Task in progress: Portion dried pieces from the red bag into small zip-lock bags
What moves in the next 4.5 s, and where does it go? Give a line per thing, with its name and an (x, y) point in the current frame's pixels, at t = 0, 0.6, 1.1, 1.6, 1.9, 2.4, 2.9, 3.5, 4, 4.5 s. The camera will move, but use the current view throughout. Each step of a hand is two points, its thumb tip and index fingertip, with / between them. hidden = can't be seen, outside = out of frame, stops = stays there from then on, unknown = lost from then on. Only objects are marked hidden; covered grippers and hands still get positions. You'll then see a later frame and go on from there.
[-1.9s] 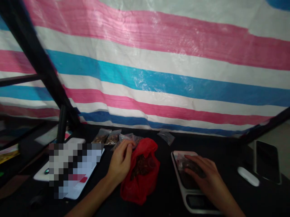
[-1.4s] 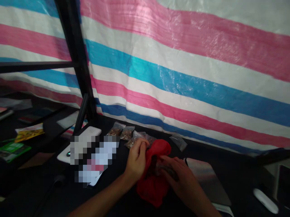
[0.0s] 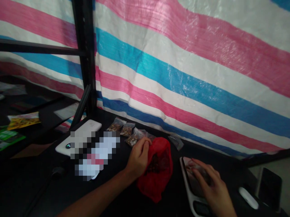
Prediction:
red plastic bag: (156, 169) (159, 168) (165, 175) (168, 173) (171, 176) (163, 172) stops
small zip-lock bag of dried pieces: (195, 169) (205, 180) (205, 180) (204, 177) (191, 169) (157, 157) (156, 155) (154, 152) (159, 161) (161, 160)
small clear plastic scoop cup: (164, 162) (164, 162) (164, 162) (164, 162) (163, 162) (162, 162) (162, 163) (172, 153) (171, 158) hidden
left hand: (148, 141)/(152, 148) (149, 143)/(152, 147) (160, 163)/(165, 156) (158, 154)/(159, 149) (166, 170)/(169, 156) (160, 151)/(163, 152) unknown
right hand: (192, 169)/(190, 161) (237, 192)/(230, 183) (235, 194)/(228, 188) (203, 180)/(203, 171) (189, 170)/(189, 163) (173, 175)/(171, 166) (162, 167)/(158, 160) (171, 156)/(170, 151) (172, 162)/(169, 157) (160, 166)/(163, 150)

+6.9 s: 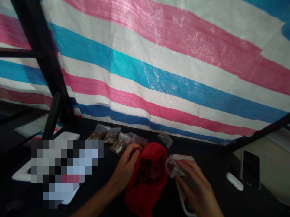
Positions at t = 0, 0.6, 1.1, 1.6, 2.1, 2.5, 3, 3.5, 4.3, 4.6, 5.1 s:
small zip-lock bag of dried pieces: (176, 169) (158, 172) (189, 169) (189, 172) (189, 172) (189, 170) (186, 173) (156, 174) (189, 169) (190, 171) (190, 171)
left hand: (139, 149)/(143, 151) (137, 148)/(141, 150) (136, 147)/(141, 149) (138, 148)/(143, 152) (143, 153)/(147, 155) (141, 152)/(146, 149) (140, 152)/(145, 149) stops
right hand: (178, 173)/(175, 162) (163, 172)/(156, 162) (189, 170)/(187, 157) (210, 169)/(221, 154) (203, 169)/(206, 155) (190, 175)/(188, 163) (184, 176)/(182, 165) (158, 178)/(150, 166) (188, 170)/(182, 158) (201, 172)/(198, 155) (207, 174)/(200, 161)

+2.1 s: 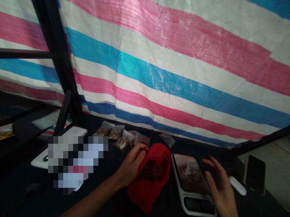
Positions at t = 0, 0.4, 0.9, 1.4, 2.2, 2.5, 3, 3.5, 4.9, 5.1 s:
small zip-lock bag of dried pieces: (190, 172) (190, 170) (187, 172) (158, 171) (191, 169) (191, 172) (191, 172) (192, 171) (151, 159) (150, 157)
left hand: (146, 150)/(150, 152) (144, 149)/(149, 147) (143, 149)/(148, 147) (142, 148)/(147, 146) (143, 149)/(147, 147) (142, 149)/(146, 146) (142, 149)/(146, 146) (142, 148)/(146, 146) (148, 148)/(147, 156) (148, 147)/(146, 156)
right hand: (205, 170)/(208, 157) (192, 175)/(189, 164) (185, 176)/(183, 165) (160, 175)/(152, 164) (189, 171)/(184, 158) (203, 173)/(200, 156) (209, 176)/(202, 162) (198, 176)/(194, 161) (157, 152)/(155, 153) (155, 154)/(153, 157)

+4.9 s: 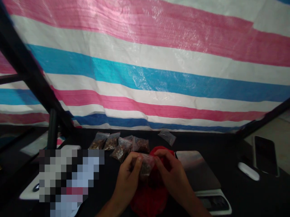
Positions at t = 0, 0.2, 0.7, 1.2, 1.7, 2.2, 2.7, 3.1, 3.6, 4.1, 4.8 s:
small zip-lock bag of dried pieces: (146, 165) (145, 164) (147, 166) (149, 168) (149, 166) (148, 168) (156, 161) (127, 145) stops
empty clear zip-lock bag: (167, 137) (167, 137) (167, 137) (167, 137) (167, 137) (167, 137) (167, 137) (167, 137) (168, 134) (143, 148) (143, 159)
left hand: (142, 154)/(144, 162) (142, 153)/(143, 161) (146, 157)/(148, 161) (149, 161)/(151, 164) (148, 158)/(150, 159) (149, 161)/(150, 164) (140, 156)/(145, 155) (149, 168)/(154, 164) (141, 157)/(148, 160) (132, 146)/(147, 156) (149, 160)/(148, 161)
right hand: (154, 155)/(152, 156) (153, 158)/(151, 161) (153, 161)/(152, 165) (152, 161)/(151, 164) (152, 159)/(151, 163) (150, 163)/(149, 166) (161, 154)/(162, 156) (142, 135)/(141, 129) (162, 135)/(162, 130) (146, 168)/(130, 170) (150, 162)/(147, 160)

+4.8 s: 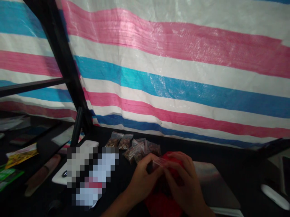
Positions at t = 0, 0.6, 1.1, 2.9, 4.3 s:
red plastic bag: (165, 190) (165, 190) (165, 180) (179, 208) (179, 188)
empty clear zip-lock bag: (159, 163) (146, 152) hidden hidden (155, 176)
small clear plastic scoop cup: hidden hidden (171, 181) (186, 195) (178, 187)
left hand: (166, 166)/(164, 167) (152, 157)/(150, 154) unknown
right hand: (166, 167)/(163, 165) (182, 182)/(172, 172) (168, 193)/(167, 184) (185, 211)/(185, 194) (183, 194)/(175, 184)

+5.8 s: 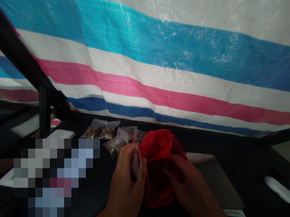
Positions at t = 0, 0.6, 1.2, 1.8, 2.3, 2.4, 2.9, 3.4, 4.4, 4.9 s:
red plastic bag: (161, 166) (163, 161) (163, 161) (160, 164) (164, 158) (164, 164) (163, 166) (163, 168) (169, 166) (165, 162)
empty clear zip-lock bag: (136, 164) (153, 181) (150, 184) (153, 196) (122, 167) (121, 167) (122, 173) (130, 162) (154, 148) (144, 144)
small clear plastic scoop cup: (171, 169) (163, 177) (156, 184) (161, 174) (164, 169) (162, 171) (171, 157) hidden hidden hidden
left hand: (143, 158)/(141, 147) (145, 171)/(153, 161) (148, 177)/(154, 173) (145, 191)/(149, 188) (144, 161)/(134, 159) (142, 159)/(132, 158) (142, 165)/(135, 160) (145, 158)/(140, 150) (160, 153)/(165, 145) (155, 147)/(154, 140)
right hand: (167, 171)/(159, 158) (166, 183)/(159, 167) (167, 202)/(155, 189) (177, 171)/(161, 166) (168, 172)/(160, 163) (166, 178)/(157, 166) (174, 159)/(167, 152) (167, 149)/(157, 146) (176, 156)/(167, 153) (173, 156)/(161, 150)

